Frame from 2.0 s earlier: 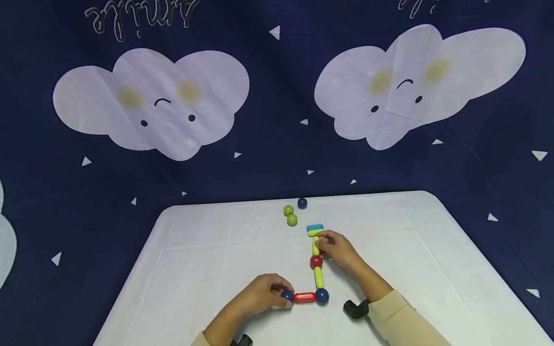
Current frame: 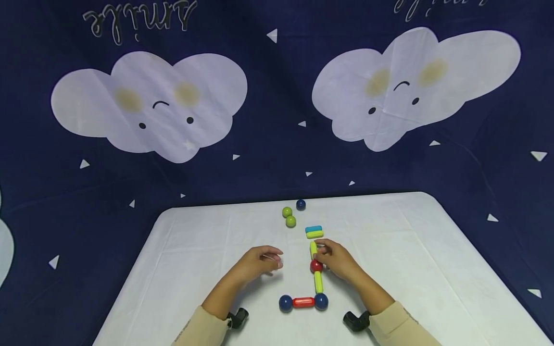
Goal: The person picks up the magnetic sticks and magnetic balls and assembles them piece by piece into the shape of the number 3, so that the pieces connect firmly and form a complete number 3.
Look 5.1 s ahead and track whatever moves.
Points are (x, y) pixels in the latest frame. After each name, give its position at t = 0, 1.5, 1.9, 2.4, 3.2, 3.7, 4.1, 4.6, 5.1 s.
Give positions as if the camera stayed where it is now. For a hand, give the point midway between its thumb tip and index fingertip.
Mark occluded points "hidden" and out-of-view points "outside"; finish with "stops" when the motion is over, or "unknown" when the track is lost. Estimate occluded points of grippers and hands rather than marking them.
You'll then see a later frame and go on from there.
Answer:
magnetic stick-and-ball assembly: (317, 266) (317, 268) (317, 268) (317, 268) (316, 274) (319, 281) stops
yellow magnetic stick: (313, 250) (315, 252) (315, 251) (314, 252) (313, 259) (315, 264) stops
green magnetic ball: (291, 222) (291, 222) (291, 221) (293, 229) (305, 246) (314, 249) stops
left hand: (283, 260) (288, 219) (292, 219) (295, 228) (308, 244) (316, 249) (318, 248) (319, 246) (310, 234)
right hand: (316, 249) (316, 252) (316, 252) (317, 252) (315, 259) (317, 264) stops

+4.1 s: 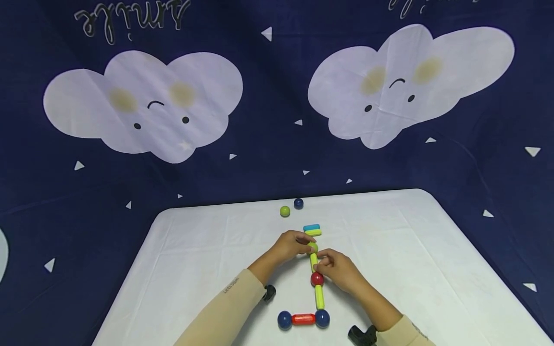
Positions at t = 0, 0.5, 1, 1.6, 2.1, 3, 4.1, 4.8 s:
yellow magnetic stick: (313, 233) (313, 233) (313, 233) (313, 233) (315, 236) (306, 236) (296, 247) (297, 247)
left hand: (316, 247) (317, 245) (308, 232) (308, 232) (310, 235) (301, 239) (292, 248) (293, 248)

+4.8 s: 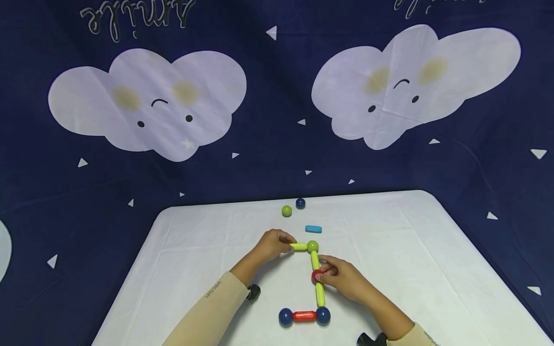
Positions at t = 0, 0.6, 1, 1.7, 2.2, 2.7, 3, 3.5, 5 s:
green magnetic ball: (287, 210) (287, 210) (287, 210) (287, 210) (287, 210) (287, 210) (286, 211) (282, 217) (282, 248)
left hand: (295, 247) (295, 249) (295, 249) (292, 236) (284, 216) (289, 209) (289, 212) (286, 216) (285, 247)
right hand: (318, 267) (318, 247) stops

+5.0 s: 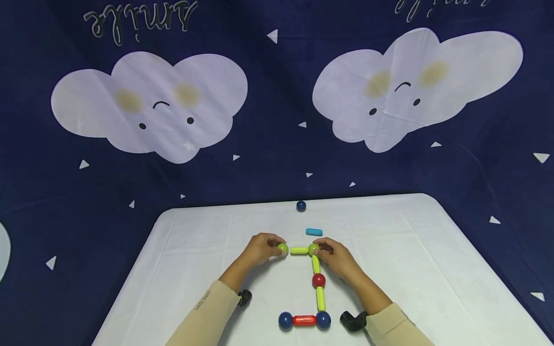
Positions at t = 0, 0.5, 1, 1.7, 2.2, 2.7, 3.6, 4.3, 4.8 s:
light blue magnetic stick: (314, 232) (314, 232) (314, 232) (314, 232) (314, 232) (314, 233) (312, 233) (290, 235) (275, 241)
left hand: (286, 249) (288, 252) (288, 252) (292, 234) (301, 229) (307, 229) (307, 233) (285, 236) (271, 242)

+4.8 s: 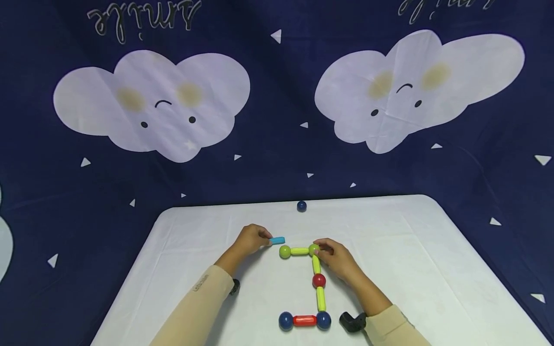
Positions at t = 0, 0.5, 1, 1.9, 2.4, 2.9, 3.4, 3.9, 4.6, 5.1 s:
magnetic stick-and-ball assembly: (319, 281) (319, 281) (319, 281) (319, 279) (318, 275) (315, 269) stops
yellow magnetic stick: (317, 265) (317, 265) (317, 265) (317, 265) (314, 259) (312, 253) stops
green magnetic ball: (314, 250) (315, 250) (315, 250) (315, 250) (312, 246) (310, 241) stops
yellow magnetic stick: (299, 252) (299, 252) (299, 252) (299, 252) (298, 248) (296, 243) stops
light blue magnetic stick: (276, 240) (266, 253) (266, 267) (275, 273) (287, 272) (296, 270) stops
left hand: (272, 242) (261, 255) (262, 269) (270, 276) (281, 274) (291, 270) (293, 270) (293, 271) (288, 249) (282, 223)
right hand: (316, 248) (316, 248) (319, 255) (317, 278) (315, 274) (313, 267) stops

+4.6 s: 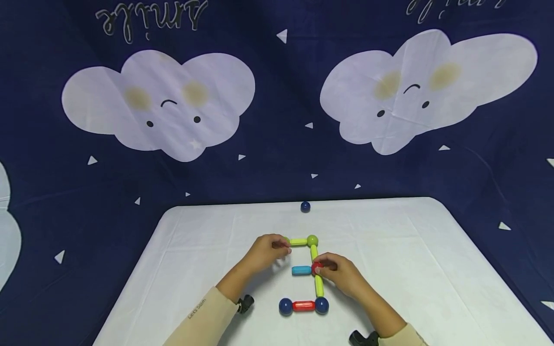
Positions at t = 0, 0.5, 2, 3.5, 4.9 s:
dark blue magnetic ball: (306, 207) (306, 207) (306, 207) (305, 208) (281, 218)
left hand: (292, 250) (286, 224) (300, 205) (307, 207) (282, 216)

